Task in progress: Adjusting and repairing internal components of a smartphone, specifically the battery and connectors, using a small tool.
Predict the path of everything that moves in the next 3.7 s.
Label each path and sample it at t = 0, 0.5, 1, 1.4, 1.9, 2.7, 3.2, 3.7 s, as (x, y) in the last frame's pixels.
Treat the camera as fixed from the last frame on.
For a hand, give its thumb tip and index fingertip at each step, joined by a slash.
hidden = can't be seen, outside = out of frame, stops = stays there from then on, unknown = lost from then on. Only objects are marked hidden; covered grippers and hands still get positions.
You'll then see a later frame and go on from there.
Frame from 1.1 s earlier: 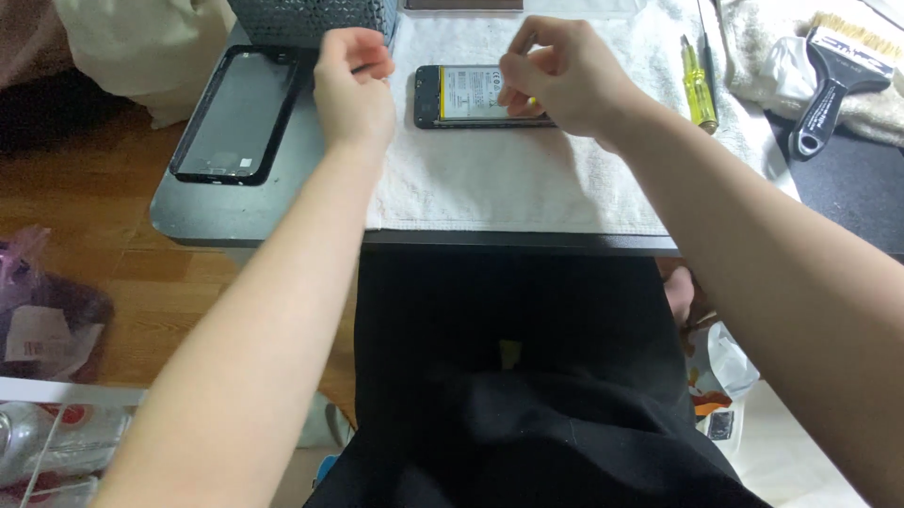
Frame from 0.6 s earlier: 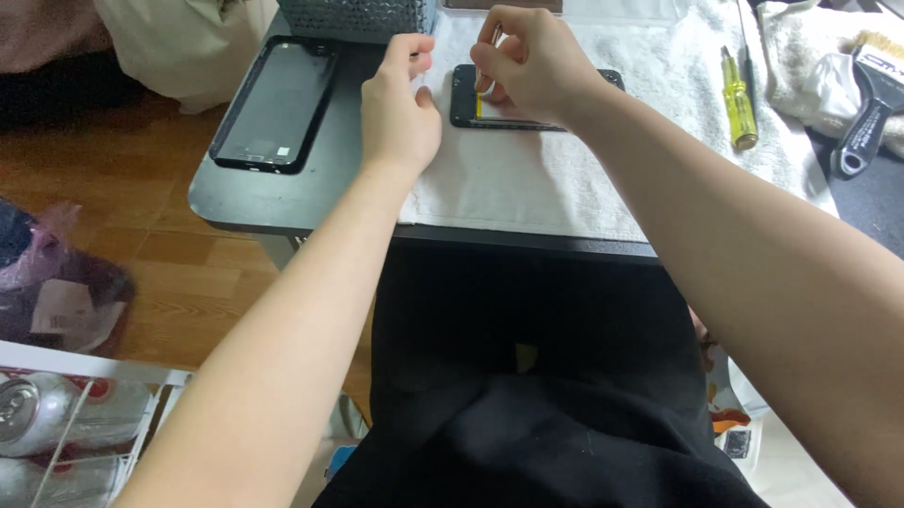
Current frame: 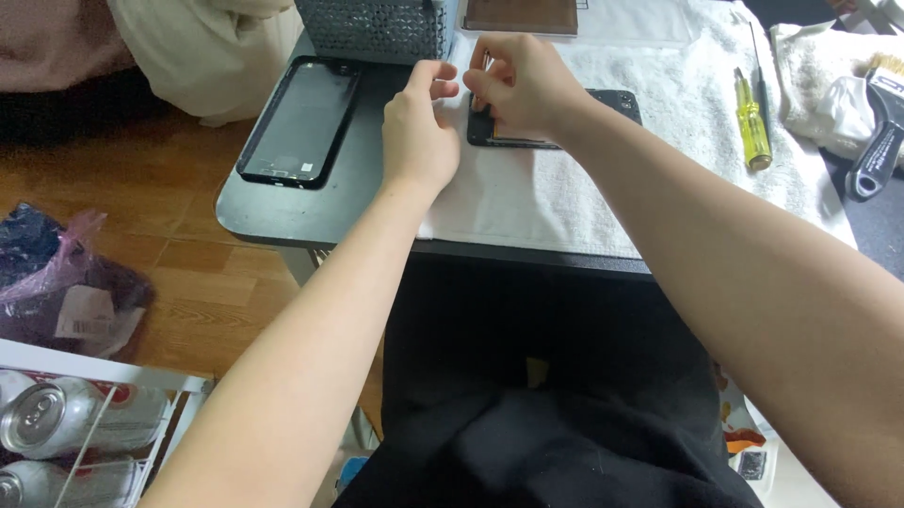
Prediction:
left hand: (430, 125)/(454, 79) (438, 119)/(459, 81) (467, 124)/(466, 84) (487, 109)/(461, 65) (480, 100)/(474, 96) (483, 104)/(472, 100) (456, 103)/(473, 85) (442, 100)/(469, 89)
right hand: (469, 78)/(478, 89) (467, 78)/(470, 91) (462, 85)/(495, 96) (456, 80)/(493, 112) (455, 69)/(480, 68) (469, 61)/(480, 98) (487, 69)/(483, 82) (490, 79)/(485, 90)

